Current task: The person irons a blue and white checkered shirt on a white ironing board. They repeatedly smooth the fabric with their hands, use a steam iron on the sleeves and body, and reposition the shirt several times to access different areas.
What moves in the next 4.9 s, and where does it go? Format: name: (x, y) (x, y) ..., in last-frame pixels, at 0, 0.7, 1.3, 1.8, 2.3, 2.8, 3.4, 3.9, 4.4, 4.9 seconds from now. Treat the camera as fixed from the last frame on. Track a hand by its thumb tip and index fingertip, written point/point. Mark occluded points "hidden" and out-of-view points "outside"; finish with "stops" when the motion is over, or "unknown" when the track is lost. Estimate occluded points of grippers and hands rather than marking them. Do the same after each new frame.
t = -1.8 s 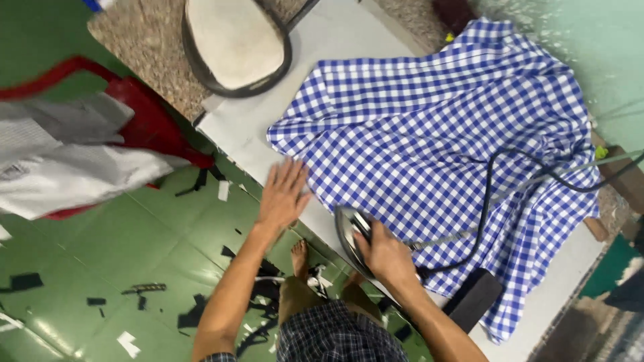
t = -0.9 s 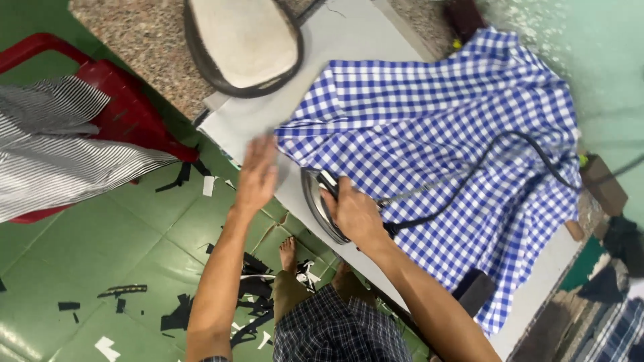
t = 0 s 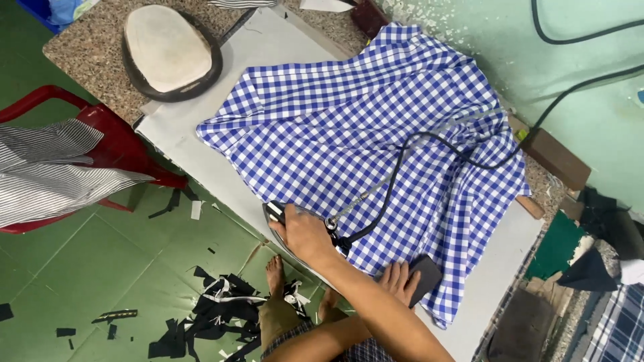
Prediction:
blue and white checkered shirt: (382, 161) (382, 161) (382, 161) (382, 161) (382, 161) (382, 161) (382, 161) (382, 161) (391, 163) (418, 166)
steam iron: (297, 231) (256, 192) (363, 261) (391, 281) (364, 265) (422, 339) (538, 343) stops
black rectangular pressing block: (421, 280) (260, 293) (248, 243) (301, 203) (290, 205) (369, 258) (396, 275) (377, 267) (225, 152) (221, 117)
left hand: (418, 304)/(419, 272) (256, 296)/(265, 277) (237, 248)/(248, 238) (296, 223)/(302, 195) (283, 223)/(287, 196) (354, 274)/(373, 254) (387, 294)/(406, 277) (368, 284)/(390, 271) (230, 170)/(223, 145) (236, 124)/(236, 105)
right hand: (270, 223)/(289, 223) (229, 176)/(249, 175) (340, 263)/(349, 251) (363, 284)/(373, 271) (333, 259)/(348, 244) (415, 319)/(420, 325) (567, 327)/(566, 343) (490, 316)/(494, 320) (478, 306)/(482, 300) (448, 282)/(453, 279)

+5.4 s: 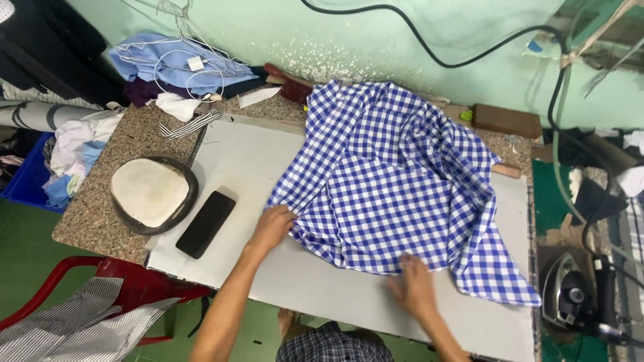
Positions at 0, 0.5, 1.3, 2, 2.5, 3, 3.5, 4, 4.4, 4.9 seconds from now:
blue and white checkered shirt: (392, 186) (401, 183) (393, 183) (403, 243) (359, 156) (313, 92) (330, 165) (336, 184) (328, 177) (331, 173)
left hand: (293, 223)/(296, 217) (273, 263)/(285, 250) (319, 277)/(323, 249) (223, 341)/(209, 336) (157, 191)/(155, 181) (174, 228)/(158, 218) (248, 318)/(248, 311) (282, 353)/(287, 329) (299, 233)/(293, 219) (277, 181)/(259, 172)
right hand: (388, 280)/(400, 255) (384, 267)/(392, 234) (387, 261)/(401, 239) (509, 236)/(508, 220) (424, 65)/(426, 74) (464, 59)/(466, 40) (468, 182)/(457, 172) (487, 206)/(470, 195) (338, 189)/(335, 180) (311, 138)/(310, 127)

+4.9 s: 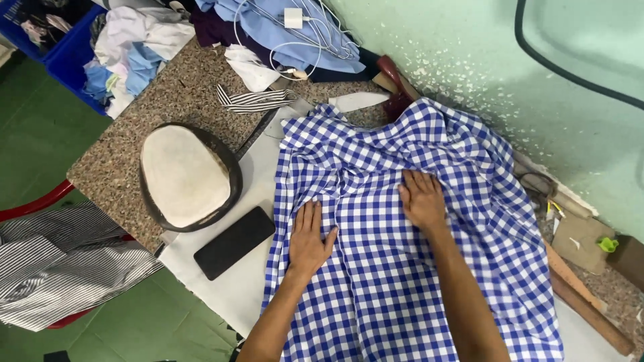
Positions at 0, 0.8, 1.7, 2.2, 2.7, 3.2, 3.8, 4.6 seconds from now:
steam iron: outside outside outside outside outside outside outside (373, 348)
left hand: (337, 230)/(320, 206) outside outside outside outside outside/(368, 353) (348, 331)/(361, 310) (343, 264)/(354, 258)
right hand: (400, 187)/(404, 170) (465, 353)/(486, 334) outside outside outside outside outside (360, 339)/(381, 331)

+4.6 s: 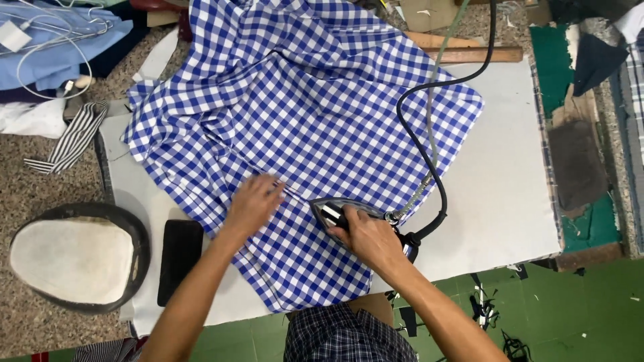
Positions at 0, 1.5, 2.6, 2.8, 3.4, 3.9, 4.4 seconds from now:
steam iron: (354, 228) (284, 187) (275, 179) (274, 174) (274, 173) (279, 183) (269, 175)
black rectangular pressing block: (179, 259) (179, 259) (179, 259) (182, 260) (171, 246) (168, 246) (165, 247)
left hand: (282, 196)/(285, 183) (229, 168)/(236, 128) (139, 264)/(110, 265) (197, 258)/(164, 257) (192, 237)/(165, 237) (186, 236)/(161, 236) (184, 237)/(157, 239)
right hand: (332, 232)/(345, 212) (262, 186)/(271, 169) (296, 203)/(276, 171) (287, 188)/(271, 156) (238, 163)/(262, 152) (243, 175)/(267, 166) (231, 172)/(256, 157)

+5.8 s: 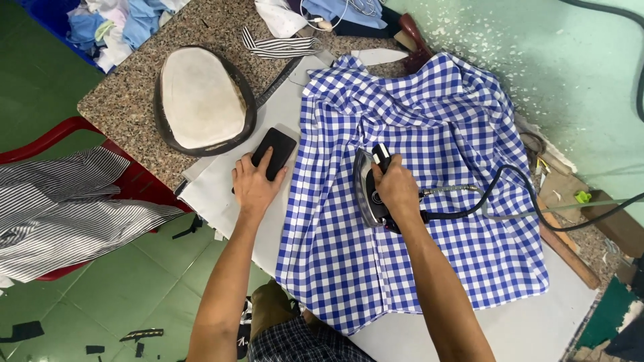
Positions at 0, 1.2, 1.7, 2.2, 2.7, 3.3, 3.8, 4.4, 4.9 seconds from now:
steam iron: (379, 189) (411, 309) (405, 309) (399, 310) (395, 279) (395, 287) (386, 220) (373, 180) (377, 202)
black rectangular pressing block: (267, 160) (386, 190) (378, 191) (348, 138) (269, 166) (262, 179) stops
left hand: (285, 168)/(270, 150) (374, 206)/(405, 203) (362, 193)/(398, 205) (350, 158)/(362, 117) (281, 179)/(280, 152) (277, 184)/(263, 164) stops
right hand: (373, 166)/(388, 170) (397, 298)/(407, 299) (394, 297)/(406, 295) (391, 300)/(404, 294) (394, 263)/(404, 266) (388, 265)/(402, 255) (377, 193)/(393, 195) (366, 156)/(383, 159) (370, 178)/(388, 179)

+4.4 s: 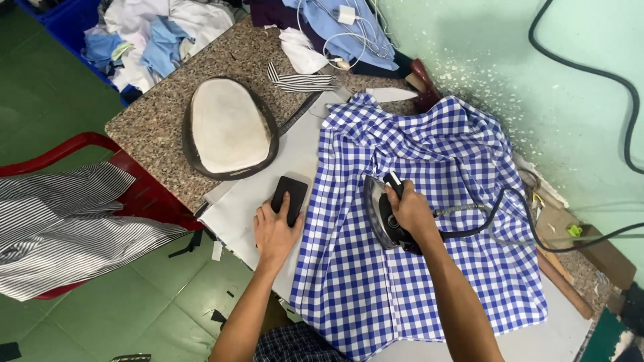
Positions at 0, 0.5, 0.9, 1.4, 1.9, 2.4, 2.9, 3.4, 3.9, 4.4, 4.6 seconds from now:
blue and white checkered shirt: (413, 221) (413, 221) (413, 221) (413, 221) (413, 221) (413, 221) (413, 221) (413, 221) (413, 221) (416, 203) (425, 200)
steam iron: (390, 213) (394, 234) (394, 223) (406, 274) outside outside outside outside outside outside outside
black rectangular pressing block: (286, 207) (287, 210) (290, 208) (335, 198) (395, 256) (415, 307) (415, 311) (366, 220) (309, 216) stops
left hand: (300, 214)/(286, 197) (301, 215)/(288, 197) (304, 214)/(289, 196) (337, 213)/(342, 188) (373, 260)/(408, 272) (391, 306)/(425, 320) (392, 308)/(423, 322) (358, 236)/(364, 205) (384, 260)/(391, 242) (481, 277)/(491, 261) (503, 259)/(502, 237)
right hand: (385, 191)/(399, 193) (388, 211)/(404, 213) (392, 201)/(405, 204) (402, 263)/(412, 259) (412, 358)/(421, 354) outside outside outside outside outside outside

